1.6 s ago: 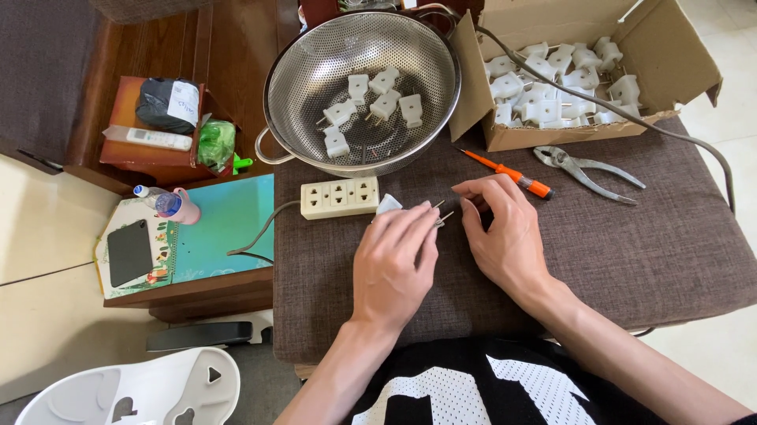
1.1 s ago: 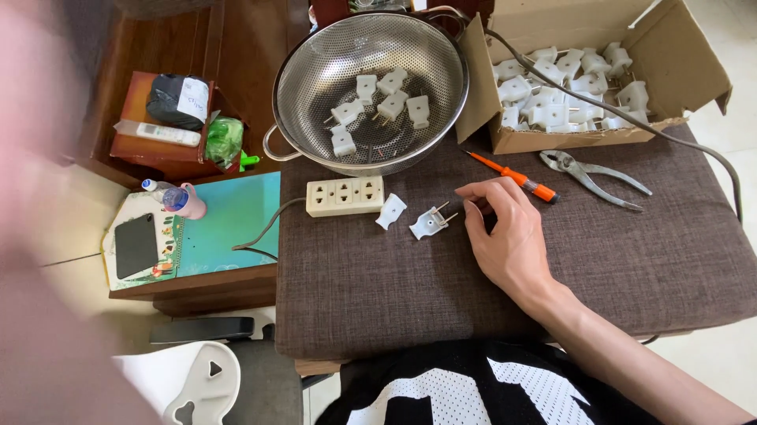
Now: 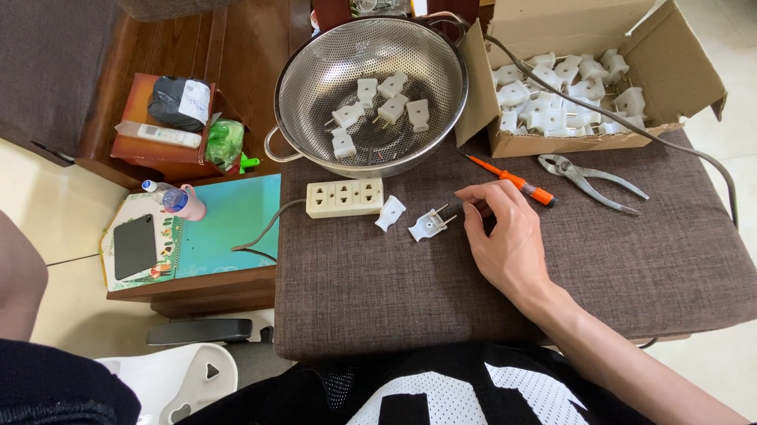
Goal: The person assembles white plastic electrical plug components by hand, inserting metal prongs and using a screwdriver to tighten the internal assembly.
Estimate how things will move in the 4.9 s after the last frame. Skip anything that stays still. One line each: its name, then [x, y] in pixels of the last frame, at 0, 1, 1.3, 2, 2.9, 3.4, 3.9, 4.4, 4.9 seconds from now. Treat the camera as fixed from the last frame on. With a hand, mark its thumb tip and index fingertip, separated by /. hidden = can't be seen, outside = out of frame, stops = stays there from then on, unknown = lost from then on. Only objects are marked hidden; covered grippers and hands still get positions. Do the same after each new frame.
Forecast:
white plastic plug cover: [389, 213] [389, 213] [389, 213] [408, 219] [432, 220] [431, 224] [430, 226] [435, 223] [436, 223]
left hand: [349, 141]/[356, 145] [387, 142]/[394, 160] [398, 210]/[395, 197] [407, 232]/[402, 226] [423, 224]/[430, 201] [437, 237]/[439, 203] [433, 238]/[430, 205] [438, 236]/[439, 206] [439, 235]/[440, 209]
right hand: [472, 207]/[460, 195] [474, 211]/[463, 198] [475, 208]/[465, 196] [479, 210]/[468, 196] [447, 227]/[444, 213] [447, 225]/[448, 221] [459, 212]/[454, 210] [464, 212]/[458, 204] [465, 212]/[458, 204]

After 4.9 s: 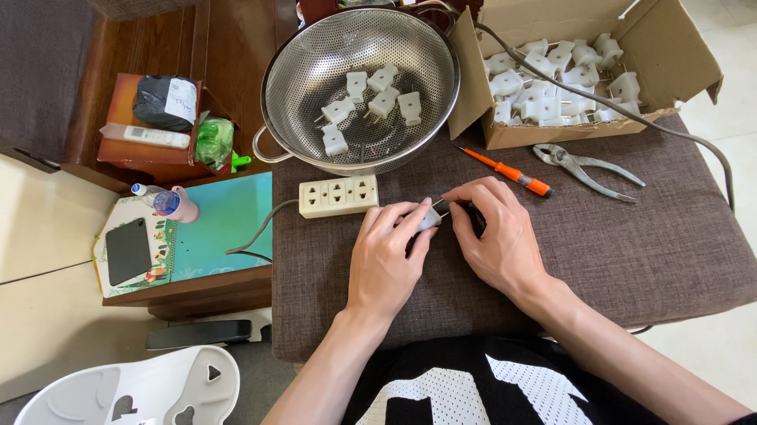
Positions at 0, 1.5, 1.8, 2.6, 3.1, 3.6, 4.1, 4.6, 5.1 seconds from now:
white plug body with metal prongs: [428, 220] [430, 215] [426, 216] [426, 213] [425, 212] [426, 211] [427, 212] [427, 213] [415, 200]
white plastic plug cover: [427, 217] [429, 212] [425, 212] [423, 210] [424, 208] [425, 209] [425, 210] [425, 211] [415, 199]
left hand: [430, 229]/[430, 202] [428, 218]/[432, 197] [431, 218]/[432, 204] [434, 219]/[430, 203] [432, 216]/[430, 204] [434, 217]/[429, 206] [435, 220]/[429, 208] [435, 225]/[432, 208] [418, 208]/[412, 196]
right hand: [456, 205]/[448, 196] [442, 223]/[434, 193] [439, 219]/[434, 197] [438, 217]/[439, 195] [442, 213]/[438, 192] [442, 212]/[438, 189] [442, 213]/[440, 189] [442, 212]/[440, 187] [461, 200]/[457, 181]

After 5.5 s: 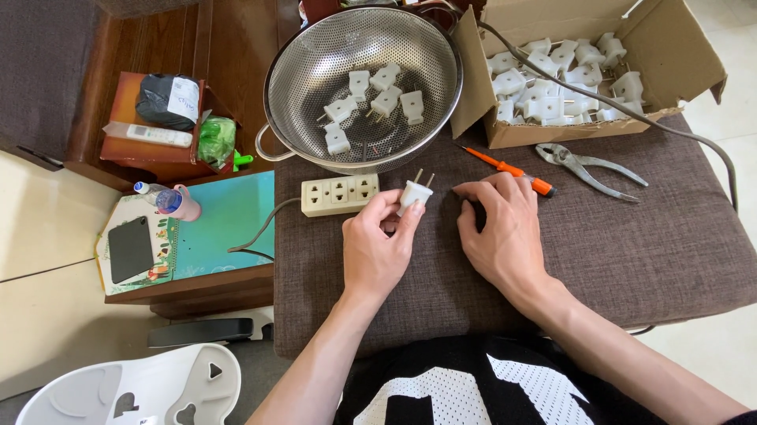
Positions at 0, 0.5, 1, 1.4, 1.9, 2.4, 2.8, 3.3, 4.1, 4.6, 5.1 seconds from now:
orange screwdriver: [510, 170] [510, 170] [510, 170] [510, 170] [510, 170] [480, 182] [468, 202] [470, 204] [471, 215] [470, 215] [489, 183]
right hand: [467, 205]/[459, 193] [469, 196]/[456, 188] [471, 197]/[455, 187] [469, 198]/[451, 188] [494, 186]/[492, 160] [499, 187]/[492, 182] [471, 200]/[467, 197] [467, 202]/[466, 197] [469, 210]/[461, 207] [462, 211]/[462, 205] [487, 184]/[489, 175]

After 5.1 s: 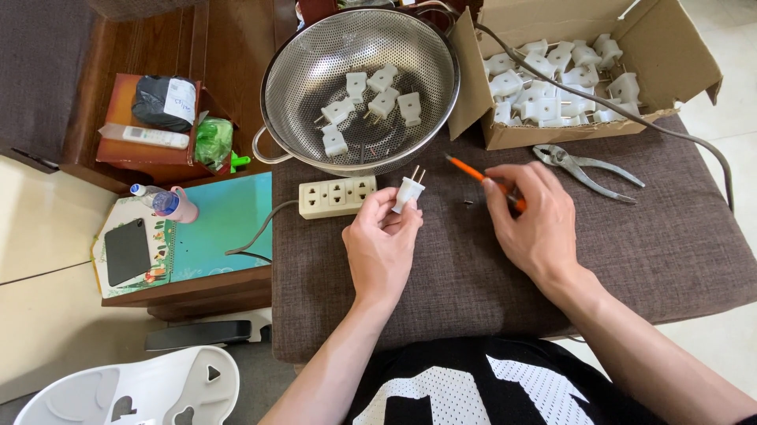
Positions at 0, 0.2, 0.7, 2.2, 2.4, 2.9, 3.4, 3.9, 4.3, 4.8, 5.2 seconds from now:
white plug body with metal prongs: [408, 194] [408, 192] [413, 191] [420, 194] [432, 196] [431, 200] [428, 197] [432, 202] [435, 205] [431, 204] [417, 194]
white plastic plug cover: [407, 192] [407, 191] [411, 190] [419, 193] [431, 195] [429, 199] [426, 196] [431, 201] [433, 204] [430, 203] [417, 194]
orange screwdriver: [488, 182] [494, 178] [512, 171] stops
small metal screw: [468, 202] [468, 202] hidden [464, 196] [455, 203] [433, 208] [431, 206] hidden hidden hidden hidden
left hand: [412, 205]/[404, 193] [414, 206]/[405, 192] [416, 204]/[410, 190] [422, 202]/[415, 194] [434, 207]/[424, 197] [429, 218]/[430, 199] [427, 212]/[427, 197] [430, 216]/[432, 200] [436, 223]/[432, 203] [436, 221]/[433, 207] [423, 203]/[416, 201]
right hand: [486, 182]/[488, 174] [496, 183]/[499, 171] [450, 223]/[452, 213] [471, 196]/[475, 192] [466, 202]/[471, 194] [438, 206]/[446, 204] [437, 207]/[438, 204] [438, 207]/[459, 186] [438, 205]/[438, 176] [440, 203]/[432, 168] [458, 189]/[449, 163]

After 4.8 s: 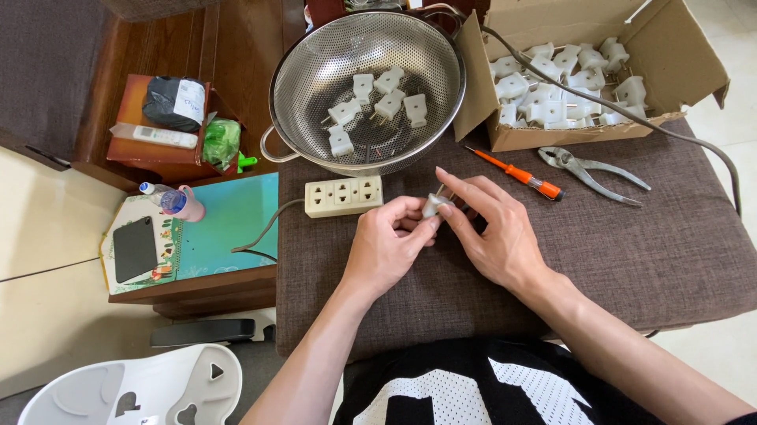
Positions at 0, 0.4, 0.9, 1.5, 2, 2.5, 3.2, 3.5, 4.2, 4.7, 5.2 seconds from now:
white plug body with metal prongs: [435, 205] [421, 196] [411, 191] [413, 191] [416, 191] [419, 193] stops
white plastic plug cover: [434, 204] [421, 196] [411, 191] [413, 191] [416, 191] [419, 193] stops
orange screwdriver: [517, 174] [517, 174] [506, 178] [487, 200] [486, 202] [486, 207] [482, 206] [480, 203] [481, 197] [480, 201] [482, 209]
left hand: [440, 223]/[437, 209] [427, 204]/[420, 202] [417, 197]/[412, 198] [421, 196]/[412, 194] [422, 199]/[414, 197] [427, 204]/[417, 199] [432, 207]/[414, 198] [430, 205]/[413, 198] [432, 206]/[414, 197] [426, 205]/[414, 198] [426, 209]/[415, 200]
right hand: [444, 204]/[437, 170] [462, 191]/[453, 165] [508, 182]/[514, 174] [491, 194]/[487, 197] [487, 197]/[482, 194] [485, 202]/[482, 204] [484, 204]/[480, 202] [483, 207]/[488, 196] [485, 203]/[494, 186] [486, 207]/[491, 188] [493, 198]/[494, 216]

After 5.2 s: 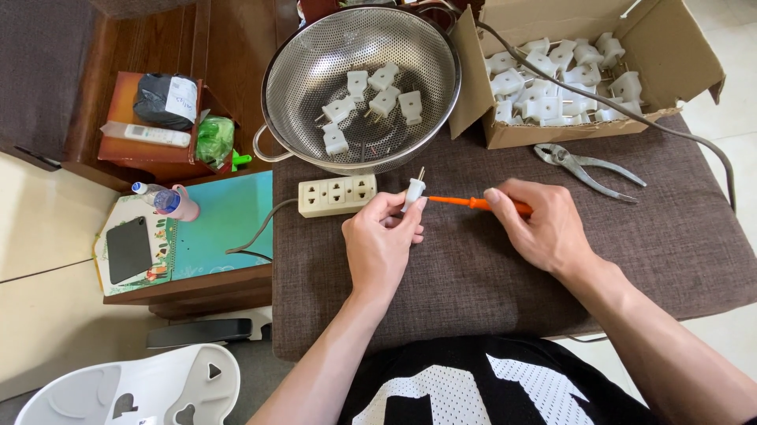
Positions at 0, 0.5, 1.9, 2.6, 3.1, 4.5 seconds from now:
right hand: [490, 193]/[491, 211] [484, 197]/[483, 195] [486, 198]/[481, 211] [480, 203]/[479, 206] [481, 202]/[476, 208] [488, 200]/[479, 201]

